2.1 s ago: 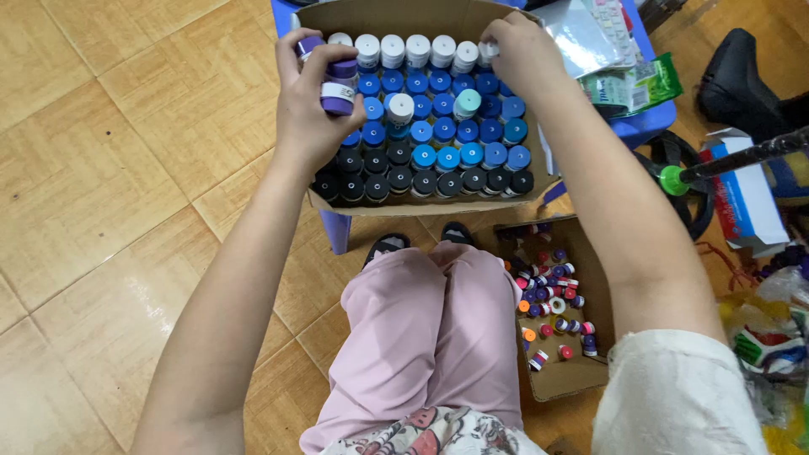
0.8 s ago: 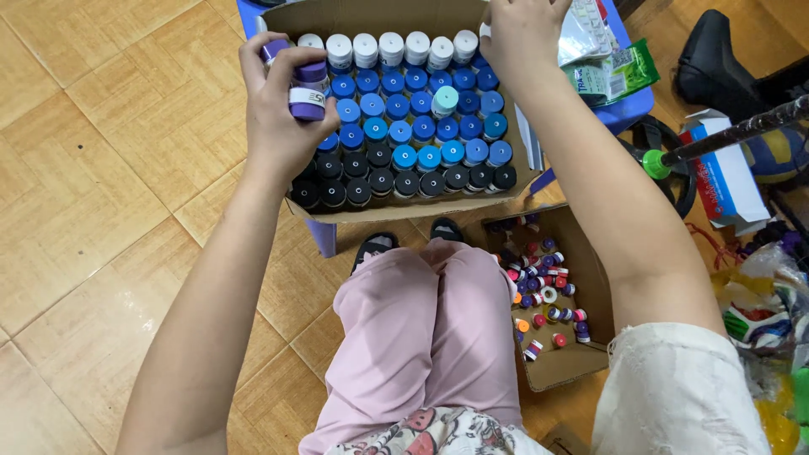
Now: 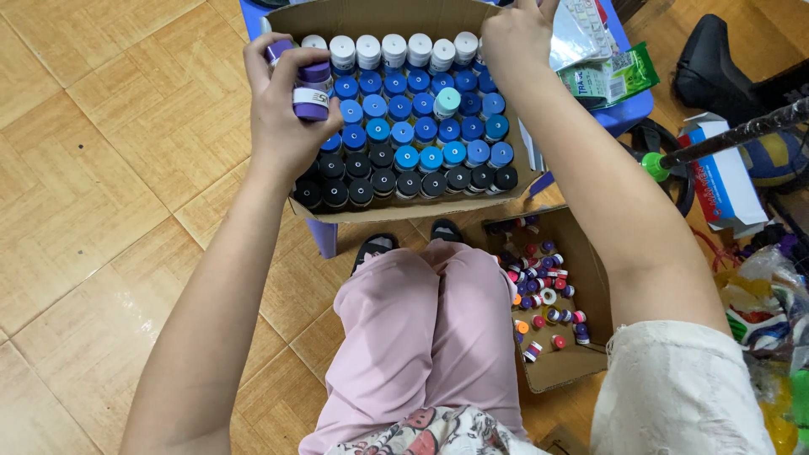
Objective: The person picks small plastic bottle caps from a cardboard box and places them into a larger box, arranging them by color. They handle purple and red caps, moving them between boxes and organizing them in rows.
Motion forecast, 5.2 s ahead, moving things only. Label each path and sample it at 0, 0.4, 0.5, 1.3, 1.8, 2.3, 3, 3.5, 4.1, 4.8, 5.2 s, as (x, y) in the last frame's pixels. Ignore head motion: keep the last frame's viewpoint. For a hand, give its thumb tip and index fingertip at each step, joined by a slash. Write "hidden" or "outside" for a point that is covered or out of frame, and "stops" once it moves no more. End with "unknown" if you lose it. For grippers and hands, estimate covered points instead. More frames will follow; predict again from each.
mint green roll: (446, 102) (446, 102) (446, 102) (463, 101) (587, 295) hidden hidden hidden hidden hidden hidden
purple roll with white label: hidden hidden hidden hidden (258, 86) (323, 114) (345, 74) (323, 86) (326, 193) (322, 204) (322, 204)
purple roll with white label: (311, 102) (313, 104) (313, 105) (292, 104) (211, 80) (277, 97) (263, 113) (270, 112) stops
left hand: (334, 103)/(320, 60) (338, 104)/(325, 60) (339, 105)/(325, 61) (321, 103)/(304, 59) (235, 62)/(235, 39) (313, 96)/(296, 45) (292, 92)/(261, 55) (299, 92)/(268, 58) (301, 92)/(271, 56) (305, 92)/(275, 55) (306, 93)/(279, 62)
right hand: (500, 37)/(501, 36) (452, 60)/(445, 34) (450, 62)/(443, 38) (460, 116)/(458, 90) (634, 229)/(637, 188) (357, 140)/(340, 81) (353, 81)/(353, 55) (315, 98)/(321, 77) (334, 209)/(321, 178) (343, 225)/(336, 225) (337, 221)/(331, 226)

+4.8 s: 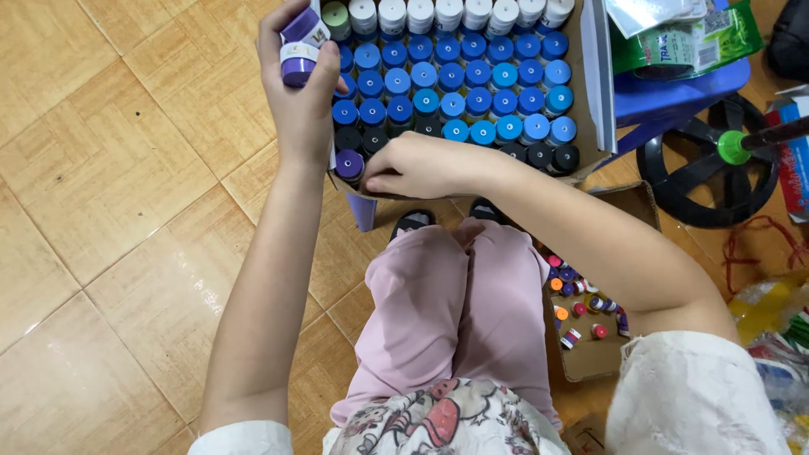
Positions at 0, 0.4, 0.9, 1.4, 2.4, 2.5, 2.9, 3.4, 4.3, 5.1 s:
purple roll with white label: hidden hidden (366, 53) (387, 67) (390, 154) (385, 160) (380, 164) (377, 169) (377, 169) hidden
purple roll with white label: hidden hidden hidden hidden (346, 45) (344, 41) (345, 43) (389, 72) (407, 162) hidden
purple roll with white label: (298, 64) (300, 66) (346, 82) (363, 91) (338, 68) (335, 65) (339, 66) (374, 99) (369, 87) (443, 131)
left hand: (334, 47)/(304, 8) (335, 48)/(309, 16) (379, 86)/(372, 42) (393, 104)/(396, 46) (373, 65)/(354, 30) (372, 61)/(346, 25) (378, 65)/(344, 24) (394, 115)/(398, 27) (403, 106)/(390, 82) (426, 153)/(444, 114)
right hand: (370, 187)/(364, 188) (365, 184)/(359, 189) (383, 89)/(373, 19) (396, 97)/(392, 49) (392, 169)/(384, 137) (390, 173)/(377, 146) (391, 179)/(376, 140) (400, 76)/(397, 65) (412, 176)/(402, 147) (441, 132)/(439, 96)

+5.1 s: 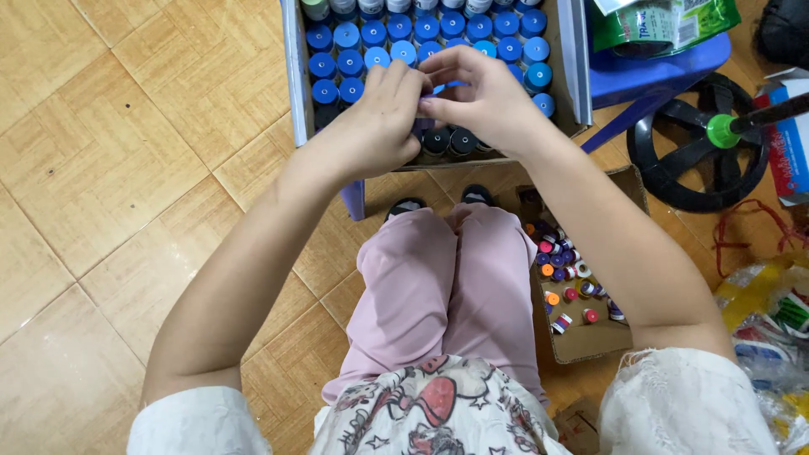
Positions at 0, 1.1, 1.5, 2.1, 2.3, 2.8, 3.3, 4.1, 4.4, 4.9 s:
purple roll with white label: hidden (424, 123) (429, 133) (422, 140) (422, 140) (421, 143) (424, 137) (424, 137) hidden hidden
purple roll with white label: (426, 105) (457, 119) (487, 93) (447, 121) (449, 129) (444, 143) (443, 146) (451, 124) (451, 124) hidden
left hand: (410, 129)/(425, 88) (412, 142)/(434, 99) (420, 148)/(430, 120) (409, 153)/(421, 130) (410, 153)/(421, 129) (404, 158)/(422, 131) (393, 169)/(419, 124) (387, 171)/(407, 104) (480, 176)/(509, 93) (673, 209)/(686, 175)
right hand: (423, 106)/(421, 70) (464, 126)/(457, 92) (498, 72)/(479, 75) (448, 141)/(444, 103) (450, 147)/(443, 112) (451, 164)/(433, 128) (447, 167)/(436, 129) (469, 163)/(467, 107) (568, 172)/(614, 135) (621, 279)/(646, 274)

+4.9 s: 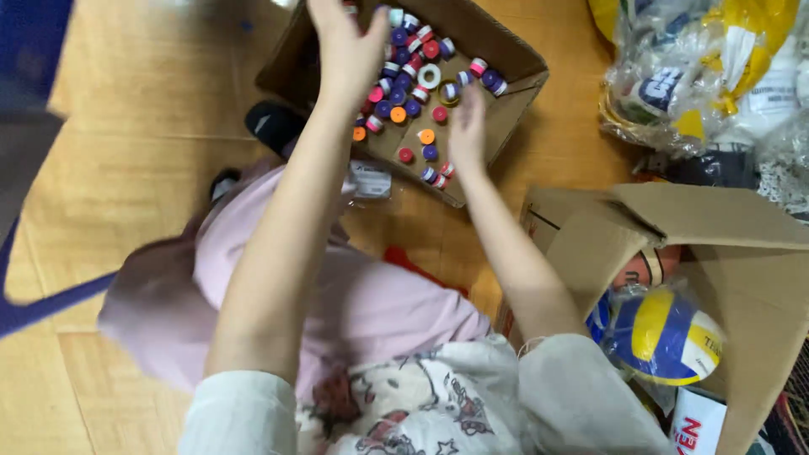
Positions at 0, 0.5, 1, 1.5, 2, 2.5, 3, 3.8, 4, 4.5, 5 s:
purple roll with white label: hidden hidden hidden hidden hidden hidden hidden hidden hidden (302, 134) outside
purple roll with white label: hidden hidden hidden hidden hidden hidden hidden (426, 155) (418, 107) (261, 128) outside
purple roll with white label: hidden hidden hidden hidden (373, 76) (367, 75) (359, 78) (356, 73) (343, 82) (165, 134) hidden
purple roll with white label: hidden hidden hidden (374, 112) (362, 114) (361, 113) (355, 116) (349, 118) (352, 125) (209, 186) outside
left hand: (397, 22)/outside (357, 93)/(335, 83) (356, 115)/(342, 108) (364, 76)/(384, 60) (349, 74)/(365, 61) (339, 71)/(356, 61) (333, 74)/(347, 65) (347, 75)/(351, 57) (366, 88)/(368, 68) (245, 173)/(212, 117) outside
right hand: (456, 109)/(472, 82) (395, 139)/(398, 97) (401, 128)/(408, 100) (368, 103)/(369, 63) (431, 114)/(424, 101) (441, 147)/(456, 131) (434, 182)/(438, 170) (422, 156)/(425, 150) (430, 111)/(425, 95) (296, 134)/(278, 106) outside

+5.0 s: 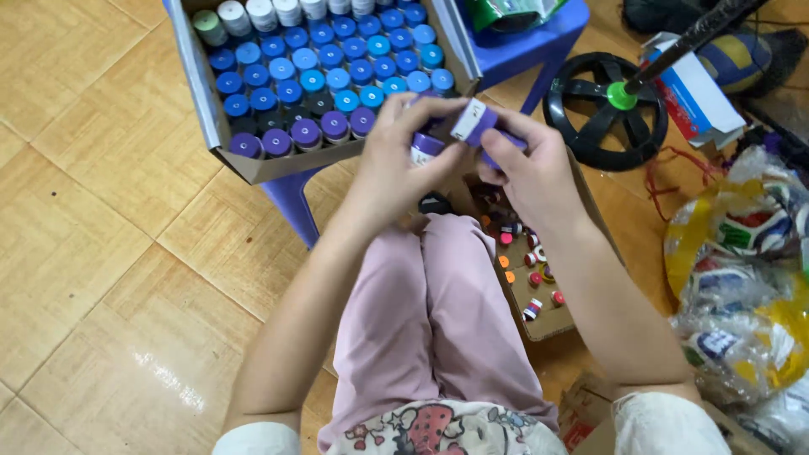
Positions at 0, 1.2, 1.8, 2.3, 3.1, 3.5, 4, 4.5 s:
purple roll with white label: (503, 148) (368, 105) (375, 112) stops
purple roll with white label: (473, 121) (386, 92) (393, 55) (401, 82) (400, 101) (399, 87) stops
purple roll with white label: hidden (269, 21) (283, 41) hidden hidden hidden (373, 36) (432, 65)
purple roll with white label: (426, 150) (307, 85) (313, 97) (365, 78) (375, 84) (340, 69) (328, 94) (381, 94)
left hand: (461, 149)/(460, 103) (331, 79)/(318, 47) (334, 94)/(327, 67) (368, 138)/(378, 101) (367, 130)/(380, 111) (369, 86)/(390, 63) (360, 36)/(378, 31) (384, 105)/(390, 81)
right hand: (488, 134)/(473, 117) (382, 132)/(390, 104) (410, 79)/(397, 40) (413, 122)/(403, 79) (413, 132)/(401, 98) (405, 59)/(395, 37) (383, 80)/(377, 38) (441, 107)/(421, 72)

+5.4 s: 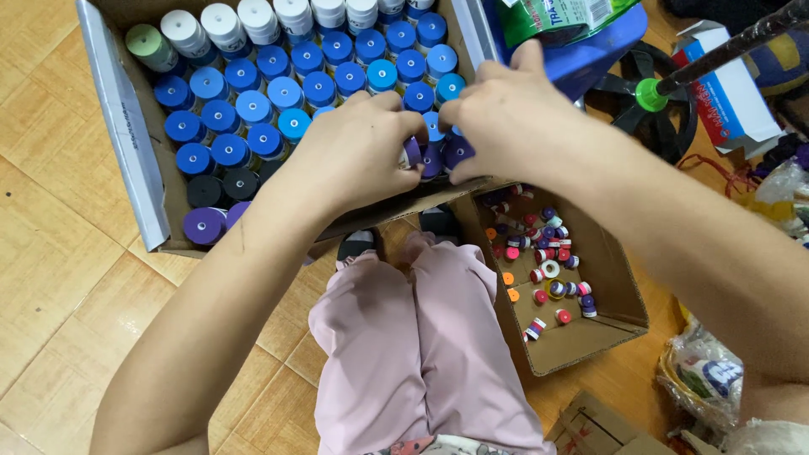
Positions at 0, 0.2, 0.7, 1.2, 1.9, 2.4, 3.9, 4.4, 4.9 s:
purple roll with white label: (410, 153) (386, 92) (326, 125) (339, 136) (360, 146) (366, 154) (169, 196) (169, 196) hidden
purple roll with white label: hidden hidden (357, 103) (387, 104) (397, 110) (357, 105) (122, 154) (211, 139) (276, 82)
purple roll with white label: hidden hidden (308, 80) (330, 88) (359, 103) hidden (89, 177) (114, 154) (222, 157)
left hand: (409, 174)/(418, 139) (429, 105)/(410, 90) (283, 25)/(323, 53) (311, 35)/(348, 65) (357, 57)/(385, 66) (335, 61)/(376, 65) (32, 138)/(84, 110) (94, 109)/(137, 125) (236, 175)/(234, 128)
right hand: (462, 179)/(461, 129) (461, 85)/(459, 64) (385, 150)/(356, 94) (410, 134)/(391, 72) (411, 148)/(404, 110) (381, 186)/(365, 125) (167, 166)/(104, 101) (225, 151)/(200, 106) (288, 64)/(270, 48)

